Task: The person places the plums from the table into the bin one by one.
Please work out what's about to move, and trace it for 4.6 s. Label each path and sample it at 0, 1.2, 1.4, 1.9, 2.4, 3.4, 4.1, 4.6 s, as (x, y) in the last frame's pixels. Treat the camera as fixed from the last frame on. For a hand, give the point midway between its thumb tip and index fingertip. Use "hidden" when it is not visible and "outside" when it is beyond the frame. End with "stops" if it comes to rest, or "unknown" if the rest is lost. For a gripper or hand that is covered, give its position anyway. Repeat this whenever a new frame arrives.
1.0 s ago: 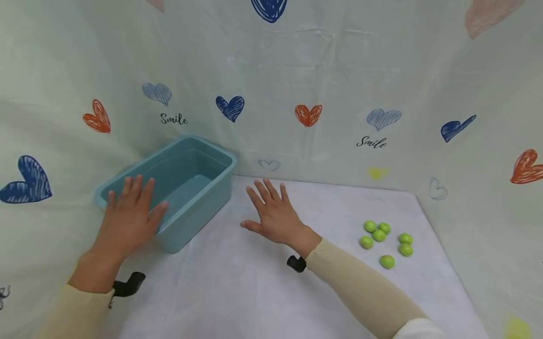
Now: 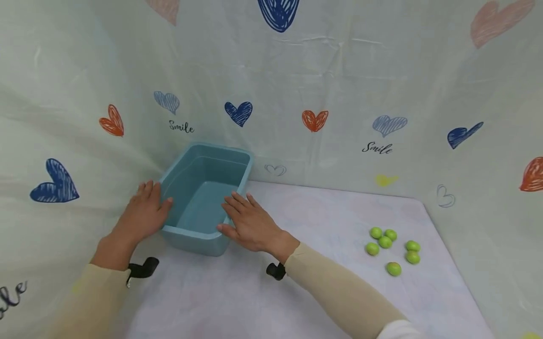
blue plastic bin: (206, 198) (275, 223) stops
green plum: (394, 269) (394, 269) (394, 269) (394, 269) (392, 260) (389, 244) (315, 199) (277, 216)
left hand: (162, 193) (238, 232) (237, 226) (238, 229) stops
right hand: (217, 217) (313, 235) (314, 237) (319, 233) (392, 250) (392, 249) (315, 203) (277, 218)

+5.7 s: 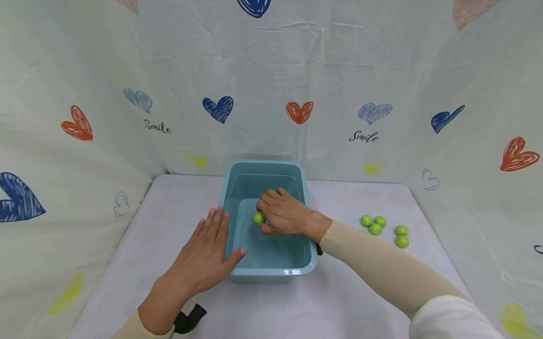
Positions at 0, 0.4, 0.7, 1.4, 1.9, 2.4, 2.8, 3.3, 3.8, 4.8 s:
green plum: (259, 218) (259, 217) (257, 238) stops
green plum: (364, 236) (364, 236) (364, 236) (364, 236) (364, 236) (364, 236) (363, 236) (363, 234) (351, 215) (296, 188)
right hand: (259, 220) (259, 220) (258, 219) (273, 197) (354, 200) (368, 235) (367, 238) (366, 236) (354, 218) (298, 190)

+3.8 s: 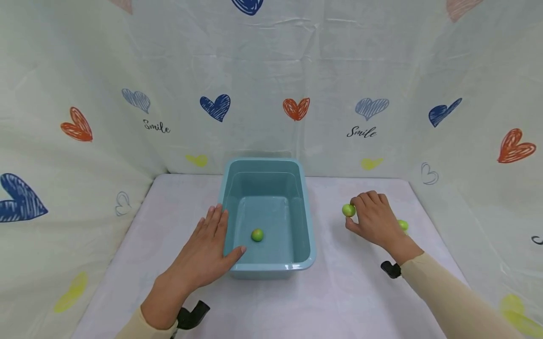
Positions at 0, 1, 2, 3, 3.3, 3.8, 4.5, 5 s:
green plum: (349, 210) (292, 184) (260, 207) (280, 198) stops
right hand: (353, 213) (295, 187) (260, 209) (258, 212) (258, 213) (263, 204) (368, 197) (404, 229)

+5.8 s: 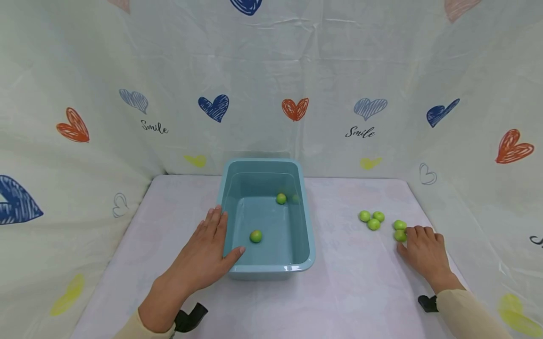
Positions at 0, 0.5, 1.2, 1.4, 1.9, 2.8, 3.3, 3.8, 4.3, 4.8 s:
green plum: (400, 235) (398, 234) (371, 217) (360, 213) (334, 194) (265, 202) (258, 211) (257, 212) (258, 198) (258, 198)
right hand: (405, 242) (402, 240) (373, 220) (364, 215) (336, 197) (263, 205) (255, 214) stops

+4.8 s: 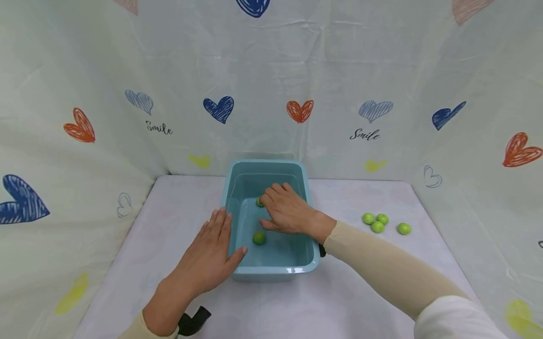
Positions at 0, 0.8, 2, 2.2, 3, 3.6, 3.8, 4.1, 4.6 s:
green plum: (404, 228) hidden (404, 228) (402, 228) (381, 205) (355, 196) (349, 196) (341, 193) (321, 188)
right hand: (259, 213) (381, 195) (410, 234) (408, 234) (385, 210) (359, 202) (353, 200) (344, 197) (325, 192)

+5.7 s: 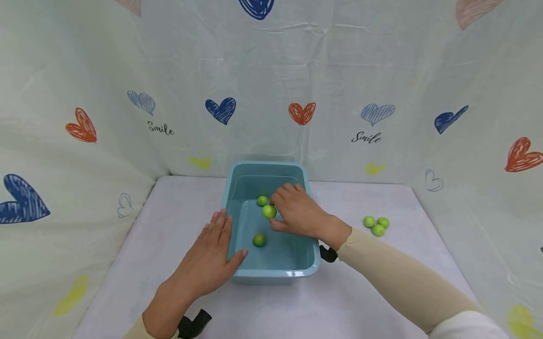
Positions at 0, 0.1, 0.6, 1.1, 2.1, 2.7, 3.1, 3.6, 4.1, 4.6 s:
green plum: (269, 212) (266, 213) (263, 215) (293, 231) stops
green plum: (378, 230) (378, 230) (378, 230) (378, 230) (378, 230) (378, 230) (380, 230) (380, 228) (379, 222) (364, 211)
right hand: (269, 215) (267, 215) (264, 218) (262, 216) (343, 190) (384, 228) (385, 233) (383, 232) (380, 224) (366, 213)

